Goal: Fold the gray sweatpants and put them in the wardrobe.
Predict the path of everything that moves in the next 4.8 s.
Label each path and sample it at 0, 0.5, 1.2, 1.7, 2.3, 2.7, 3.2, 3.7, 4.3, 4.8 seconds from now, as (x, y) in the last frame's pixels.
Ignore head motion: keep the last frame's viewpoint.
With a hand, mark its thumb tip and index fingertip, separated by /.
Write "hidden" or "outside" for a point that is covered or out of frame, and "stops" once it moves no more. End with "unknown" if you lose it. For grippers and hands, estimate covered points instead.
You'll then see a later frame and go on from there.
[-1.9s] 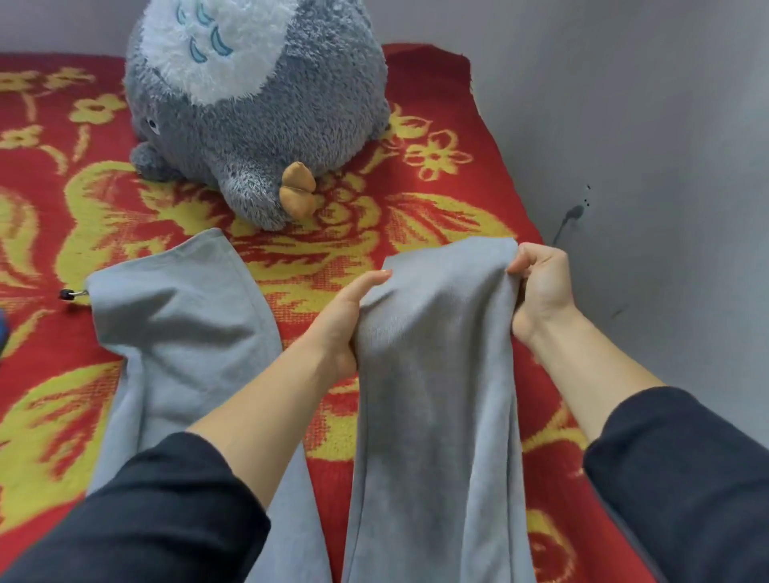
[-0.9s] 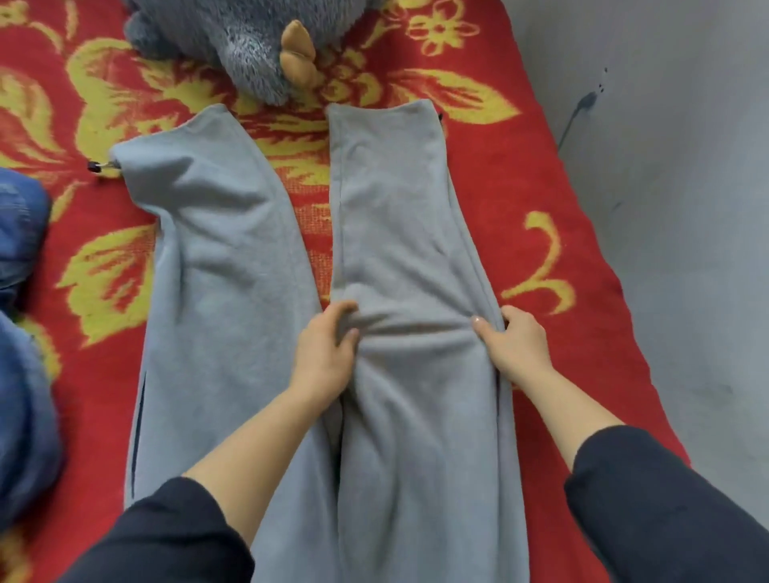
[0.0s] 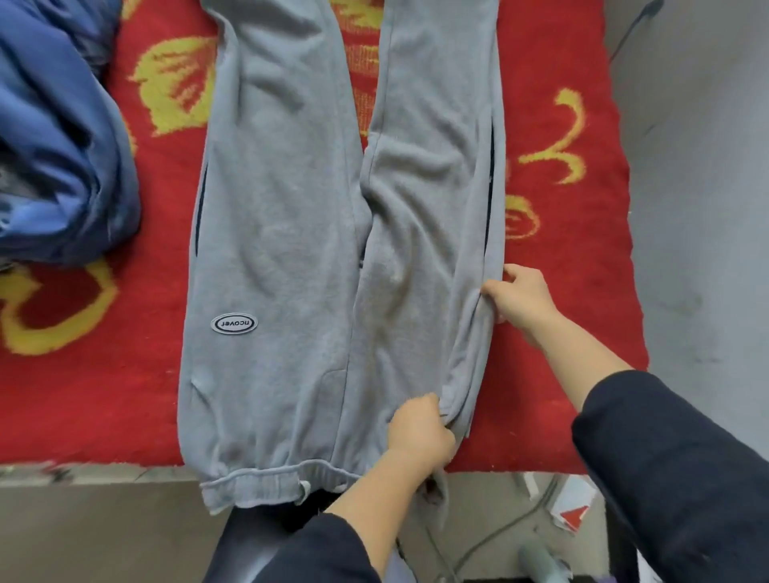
gray sweatpants: (348, 264) (290, 270) (297, 258) (298, 247) (314, 203) (309, 176) (314, 153) (317, 167) (304, 133) (305, 183)
left hand: (429, 429)/(438, 426) (174, 458)/(171, 446) (200, 398)/(175, 374) (190, 338)/(178, 324) (253, 173)/(244, 170) (234, 114)/(187, 59) (235, 110)/(205, 69) (239, 109)/(203, 70) (232, 108)/(204, 70) (213, 79)/(200, 71)
right hand: (486, 289)/(476, 283) (218, 258)/(205, 223) (323, 338)/(367, 318) (353, 256)/(371, 250) (311, 94)/(329, 97) (278, 17)/(292, 7) outside (392, 48)/(394, 83) outside (271, 143)/(271, 103)

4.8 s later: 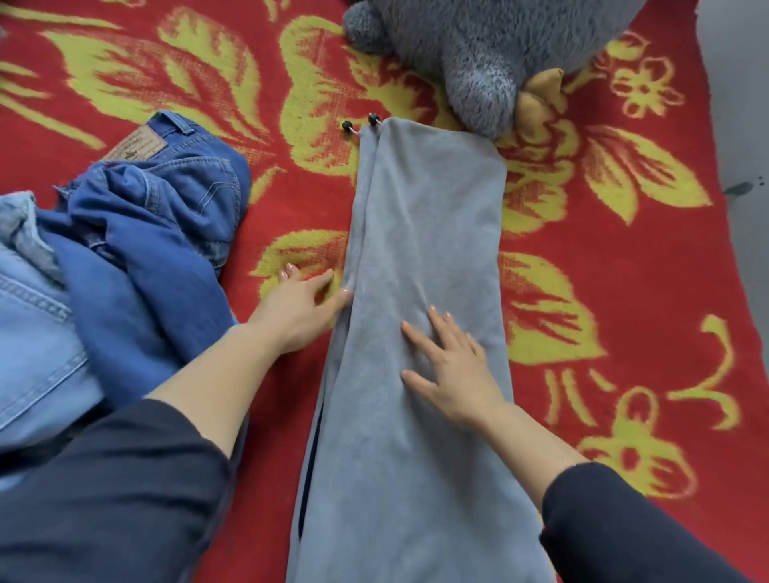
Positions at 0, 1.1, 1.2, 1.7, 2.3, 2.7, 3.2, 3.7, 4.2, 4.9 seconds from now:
gray sweatpants: (415, 385) (411, 518) (412, 576) outside outside (438, 519) (432, 476) (434, 510) outside outside
left hand: (349, 293)/(325, 266) outside outside outside outside (374, 346)/(350, 315) outside/(396, 581) outside outside (379, 549)/(399, 505)
right hand: (403, 370)/(405, 318) outside outside outside outside (537, 396)/(537, 364) outside/(462, 559) outside outside (507, 568)/(499, 514)

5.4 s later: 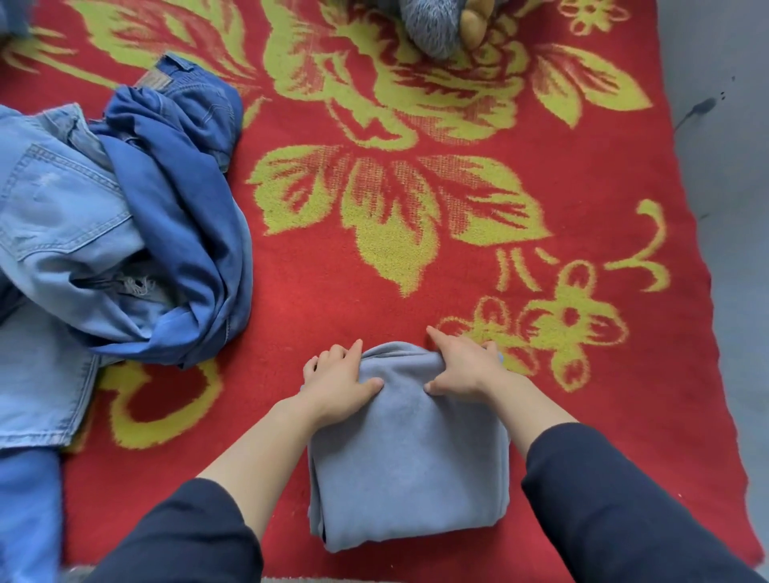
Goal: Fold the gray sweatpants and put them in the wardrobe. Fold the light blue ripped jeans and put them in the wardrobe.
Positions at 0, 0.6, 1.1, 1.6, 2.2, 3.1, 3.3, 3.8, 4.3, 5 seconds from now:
gray sweatpants: (408, 447) outside hidden hidden hidden outside outside outside outside hidden
left hand: (378, 378)/(362, 340) outside outside unknown
right hand: (429, 384)/(428, 328) outside/(424, 573) outside unknown

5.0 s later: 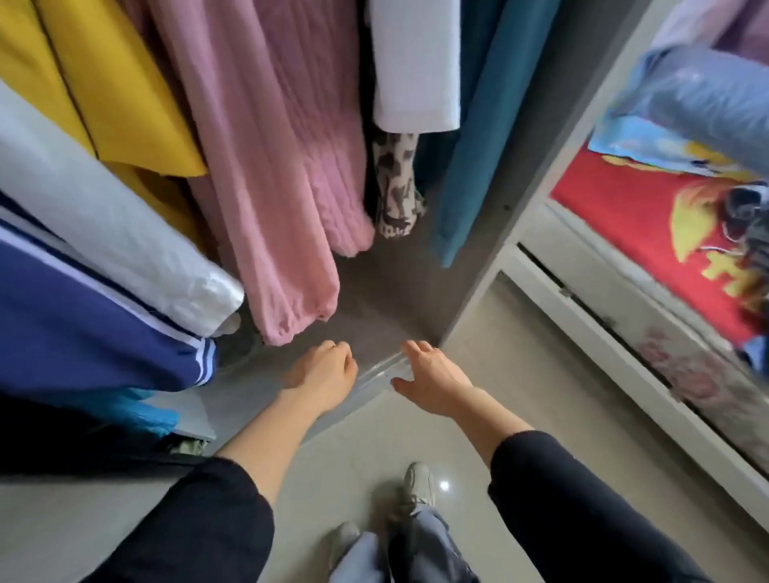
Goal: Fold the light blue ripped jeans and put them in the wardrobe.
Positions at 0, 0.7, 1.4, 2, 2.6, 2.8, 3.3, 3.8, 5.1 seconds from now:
left hand: (351, 353)/(348, 360) outside outside outside outside outside outside outside outside
right hand: (392, 377)/(401, 345) outside outside outside outside outside outside outside outside

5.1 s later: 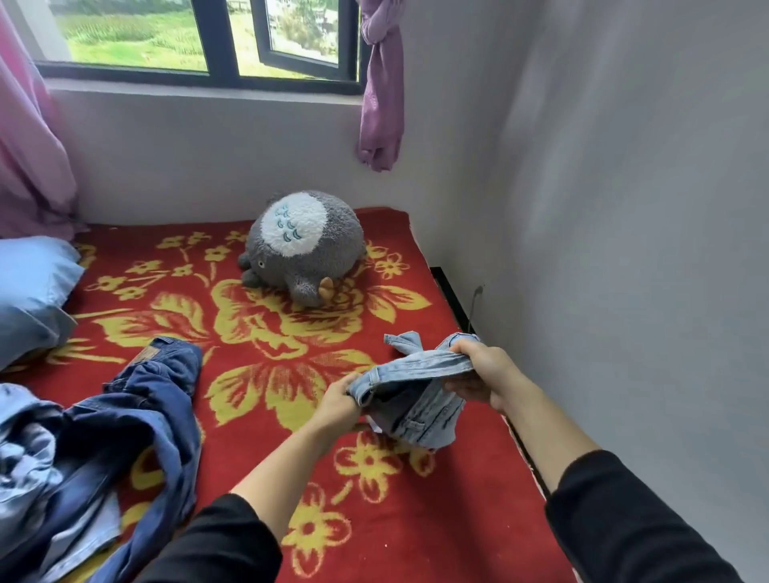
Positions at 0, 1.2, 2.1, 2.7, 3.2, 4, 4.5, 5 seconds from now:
light blue ripped jeans: (415, 391) (417, 376) (344, 201) (317, 432) (326, 479) (327, 484) (326, 460) (342, 463)
left hand: (369, 395)/(383, 388) (309, 389)/(322, 382) (229, 214)/(222, 197) (228, 528)/(236, 512) outside (283, 495)/(280, 470) (287, 473)/(283, 466) (294, 433)/(281, 419)
right hand: (449, 355)/(447, 365) (498, 368)/(500, 367) (455, 194)/(437, 186) (412, 468)/(415, 466) (455, 580)/(454, 581) (337, 441)/(339, 432) (337, 374)/(338, 382) (375, 376)/(386, 358)

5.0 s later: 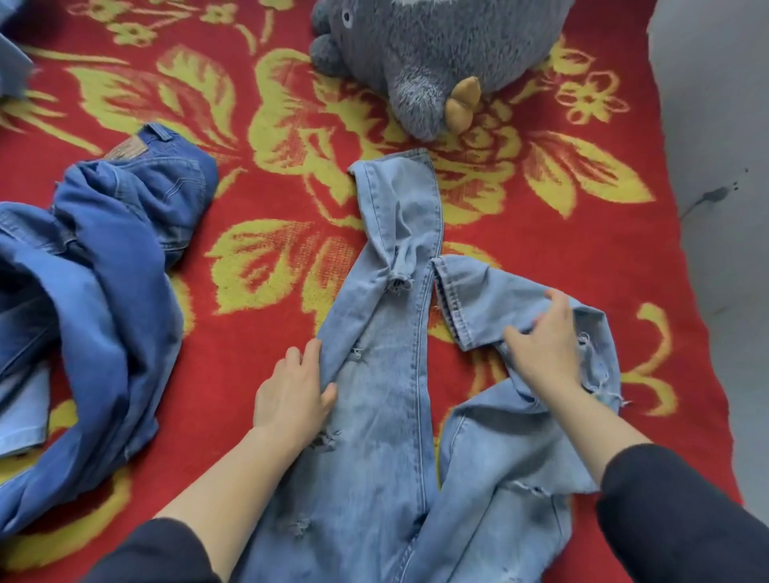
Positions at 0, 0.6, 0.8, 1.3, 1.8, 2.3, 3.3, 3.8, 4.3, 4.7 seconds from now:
light blue ripped jeans: (402, 433) (398, 379) (390, 375) (360, 346) (384, 397) (388, 457) (386, 548) (319, 473) (310, 461) (337, 446)
left hand: (335, 377)/(318, 343) (297, 311)/(294, 327) (315, 306)/(293, 316) (314, 305)/(293, 313) (319, 328)/(283, 300) outside outside outside outside outside
right hand: (513, 324)/(546, 293) (579, 212)/(596, 201) (468, 220)/(474, 220) (391, 122)/(391, 117) (480, 272)/(486, 258) (579, 423)/(604, 424) (571, 460)/(577, 465) (331, 522)/(332, 463) (375, 460)/(391, 431) (372, 556)/(396, 551)

